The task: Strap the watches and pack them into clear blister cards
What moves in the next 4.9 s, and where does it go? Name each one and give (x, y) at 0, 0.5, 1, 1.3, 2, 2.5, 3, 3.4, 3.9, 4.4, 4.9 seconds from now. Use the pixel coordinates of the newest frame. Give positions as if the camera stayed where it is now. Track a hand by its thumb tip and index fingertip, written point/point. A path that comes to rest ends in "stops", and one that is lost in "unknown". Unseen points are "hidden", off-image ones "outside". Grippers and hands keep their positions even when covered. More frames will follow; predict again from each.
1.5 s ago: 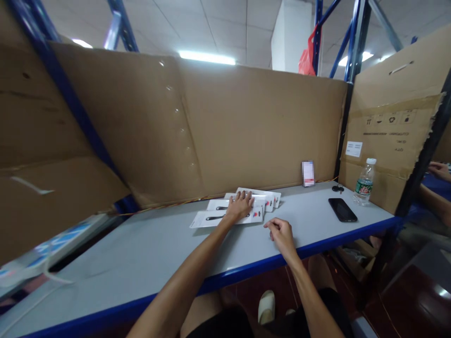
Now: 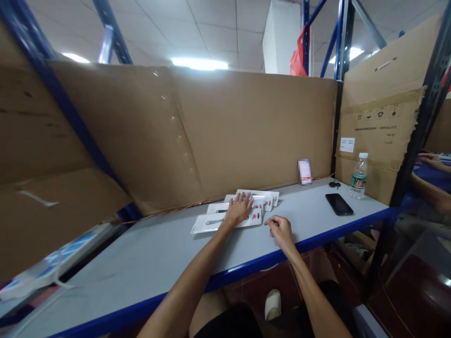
white printed backing card: (235, 207) (236, 207) (237, 207) (235, 208) (285, 216) (294, 215) (303, 205) (299, 198) (273, 201) (274, 205) (268, 205)
white printed spokeshave package: (252, 202) (251, 201) (247, 199) (248, 199) (245, 202) (246, 202) (245, 202) (243, 201) (241, 201) (237, 204) (238, 204)
white printed spokeshave package: (259, 195) (257, 194) (256, 194) (256, 194) (256, 194) (256, 194) (256, 194) (256, 194) (248, 192) (245, 195) (247, 196)
left hand: (252, 201)/(250, 194) (251, 201)/(252, 201) (251, 202)/(251, 201) (250, 202)/(252, 200) (250, 202)/(253, 201) (254, 202)/(256, 202) (257, 200)/(258, 193) (253, 196)/(256, 192) (245, 197)/(246, 195) (243, 198)/(245, 200) (243, 199)/(245, 199)
right hand: (267, 220)/(263, 225) (267, 221)/(264, 226) (269, 206)/(266, 209) (261, 206)/(261, 209) (311, 214)/(311, 214) (308, 224)/(314, 229) (305, 217)/(308, 218) (298, 208)/(299, 208) (279, 210)/(275, 208) (282, 213)/(278, 212) (265, 217)/(264, 216)

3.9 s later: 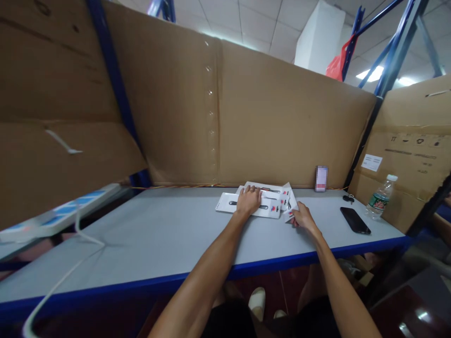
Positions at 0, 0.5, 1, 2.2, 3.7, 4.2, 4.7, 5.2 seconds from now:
white printed spokeshave package: (247, 206) (244, 208) (245, 208) (213, 205) stops
white printed backing card: (289, 203) (290, 207) (287, 206) (279, 217) (291, 217) (290, 220) (293, 220) (294, 224)
white printed spokeshave package: (262, 195) (257, 198) (257, 198) (221, 194) stops
white printed spokeshave package: (266, 188) (263, 190) (265, 191) (226, 185) stops
left hand: (261, 192)/(261, 190) (259, 192)/(259, 194) (259, 193)/(259, 193) (244, 187)/(243, 186) (305, 226)/(305, 224) (304, 223)/(301, 222) (296, 213)/(298, 204) (273, 200)/(274, 199)
right hand: (294, 213)/(290, 210) (298, 217)/(293, 215) (282, 218)/(281, 216) (290, 229)/(287, 224) (304, 235)/(304, 237) (308, 236)/(307, 239) (310, 237)/(308, 244) (313, 244)/(310, 253)

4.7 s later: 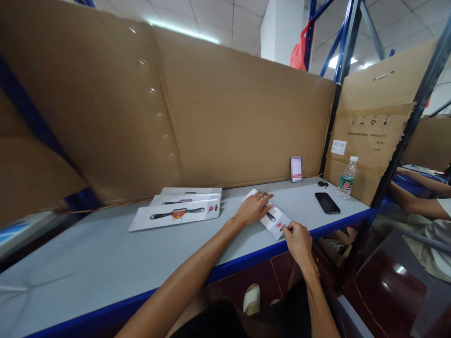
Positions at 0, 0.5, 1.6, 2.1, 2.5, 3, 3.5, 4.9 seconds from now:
white printed backing card: (268, 213) (271, 216) (269, 214) (282, 222) (286, 226) (274, 225) (252, 221) hidden
black spokeshave tool: hidden hidden hidden (250, 204) (247, 201) (243, 197) (238, 186) (222, 189)
clear plastic blister shell: hidden hidden hidden (252, 200) (249, 198) (245, 194) (239, 185) (223, 188)
left hand: (271, 205)/(272, 196) (249, 197)/(251, 195) (242, 197)/(244, 199) (240, 196)/(241, 199) unknown
right hand: (285, 226)/(284, 233) (288, 232)/(286, 240) (292, 226)/(295, 239) (310, 236)/(316, 251) (307, 238)/(310, 249) (296, 241)/(297, 254) (269, 246)/(269, 258) unknown

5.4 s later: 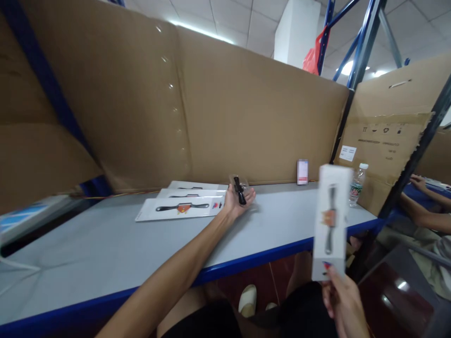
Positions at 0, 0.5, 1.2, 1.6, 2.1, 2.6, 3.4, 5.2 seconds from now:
white printed backing card: (331, 223) (321, 231) (307, 245) (303, 241) (297, 194) stops
black spokeshave tool: (240, 190) (242, 193) (242, 193) (242, 195) (240, 195) (244, 193) (258, 200) (268, 195)
clear plastic blister shell: (240, 187) (243, 191) (243, 191) (243, 192) (240, 192) (246, 190) (249, 198) (255, 198)
left hand: (231, 184)/(241, 187) (235, 186)/(246, 189) (235, 188)/(245, 191) (234, 188)/(245, 191) (232, 188)/(242, 192) (235, 186)/(248, 188) (252, 189)/(255, 189) unknown

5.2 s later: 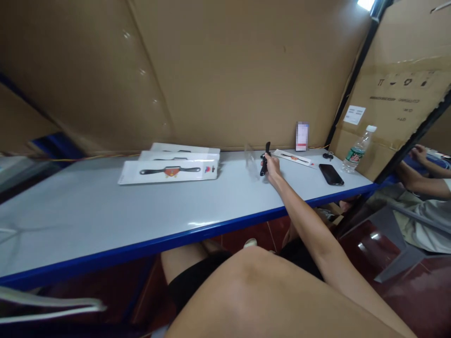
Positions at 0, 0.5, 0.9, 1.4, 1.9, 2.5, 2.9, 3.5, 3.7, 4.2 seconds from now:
black spokeshave tool: (266, 160) (266, 161) (267, 160) (269, 159) (272, 159) (263, 160) (261, 157) (252, 153) stops

